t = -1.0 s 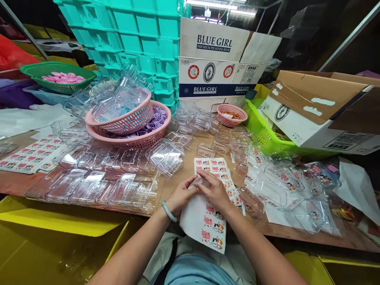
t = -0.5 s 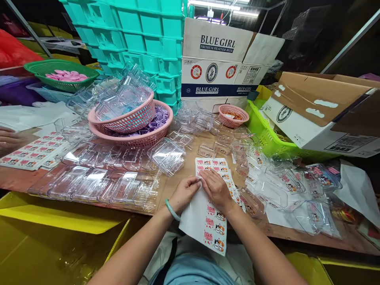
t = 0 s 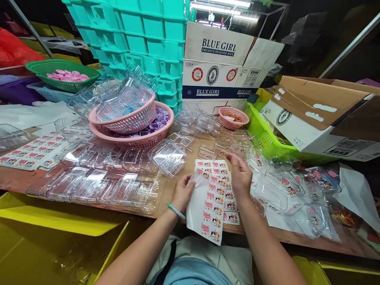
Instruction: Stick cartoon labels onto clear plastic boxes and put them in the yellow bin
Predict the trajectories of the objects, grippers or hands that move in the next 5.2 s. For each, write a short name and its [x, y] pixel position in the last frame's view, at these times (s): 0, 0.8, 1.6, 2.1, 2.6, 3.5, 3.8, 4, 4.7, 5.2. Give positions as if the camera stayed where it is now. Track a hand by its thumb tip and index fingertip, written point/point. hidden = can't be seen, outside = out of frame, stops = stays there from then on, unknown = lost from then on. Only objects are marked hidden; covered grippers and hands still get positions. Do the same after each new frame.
small clear plastic box: [229, 165] [209, 177] hidden hidden hidden hidden hidden hidden hidden hidden
small clear plastic box: hidden hidden hidden hidden [222, 130] [211, 185] [209, 190] [209, 189] [215, 191] [209, 208]
left hand: [197, 180]/[197, 177] [208, 181]/[210, 174] [205, 182]/[208, 183] [211, 178]/[212, 179] [218, 163]/[216, 158] [204, 188]/[203, 177] [202, 185]/[202, 177] [202, 185]/[202, 177] [210, 193]/[204, 179] [209, 196]/[204, 186]
right hand: [228, 162]/[225, 154] [212, 182]/[208, 173] [215, 129]/[230, 110] [223, 119]/[240, 111] [226, 124]/[238, 117] [221, 182]/[220, 183] [215, 188]/[216, 188] [215, 187]/[214, 188] [220, 196]/[233, 173] [237, 222]/[242, 203]

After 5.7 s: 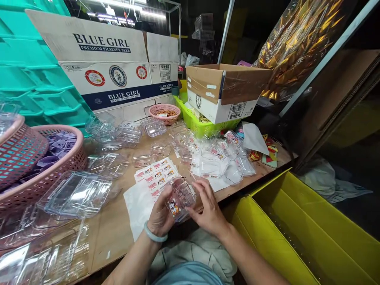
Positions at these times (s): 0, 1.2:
small clear plastic box: [180, 199] [192, 181]
left hand: [172, 185]/[179, 180] [193, 166]/[199, 168]
right hand: [190, 205]/[193, 184] [217, 176]/[218, 162]

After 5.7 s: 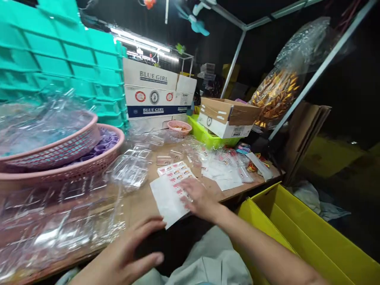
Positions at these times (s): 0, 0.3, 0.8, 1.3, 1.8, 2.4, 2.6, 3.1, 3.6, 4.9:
bunch of labelled clear boxes: [220, 165] [220, 165] [212, 163] [206, 166] [198, 165] [203, 167] [202, 168] [192, 169] [192, 174] outside
bunch of clear plastic boxes: hidden hidden hidden hidden hidden [262, 146] [262, 146] [262, 146] [251, 146] hidden
right hand: [183, 199]/[179, 185] [242, 175]/[252, 165] [230, 160]/[234, 153] [223, 158]/[229, 151] [223, 160]/[227, 147] [222, 163]/[227, 155] [227, 168]/[232, 156] [223, 149]/[232, 145] [217, 151]/[223, 147] [73, 232]/[17, 210]

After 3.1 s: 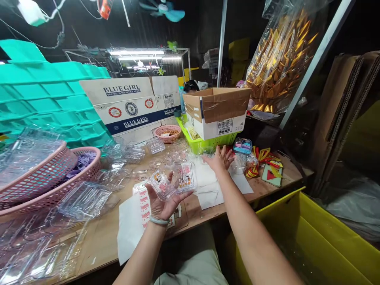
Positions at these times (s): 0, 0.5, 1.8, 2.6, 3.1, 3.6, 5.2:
bunch of labelled clear boxes: [173, 181] [174, 188] outside hidden hidden hidden hidden
bunch of clear plastic boxes: [218, 159] [207, 159] hidden hidden hidden hidden hidden
left hand: [147, 185]/[170, 173] [147, 189]/[169, 182] unknown
right hand: [202, 155]/[218, 147] [197, 157]/[207, 151] outside outside unknown

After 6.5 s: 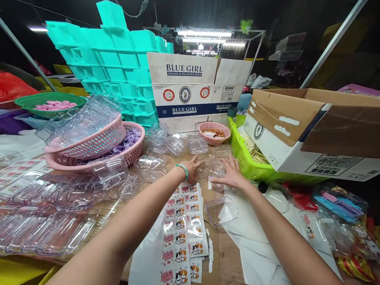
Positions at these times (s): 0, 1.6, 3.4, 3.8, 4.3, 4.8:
few labelled clear boxes: hidden hidden hidden [186, 211] [180, 192] [191, 211]
small clear plastic box: hidden hidden hidden [217, 165] [216, 153] [221, 153]

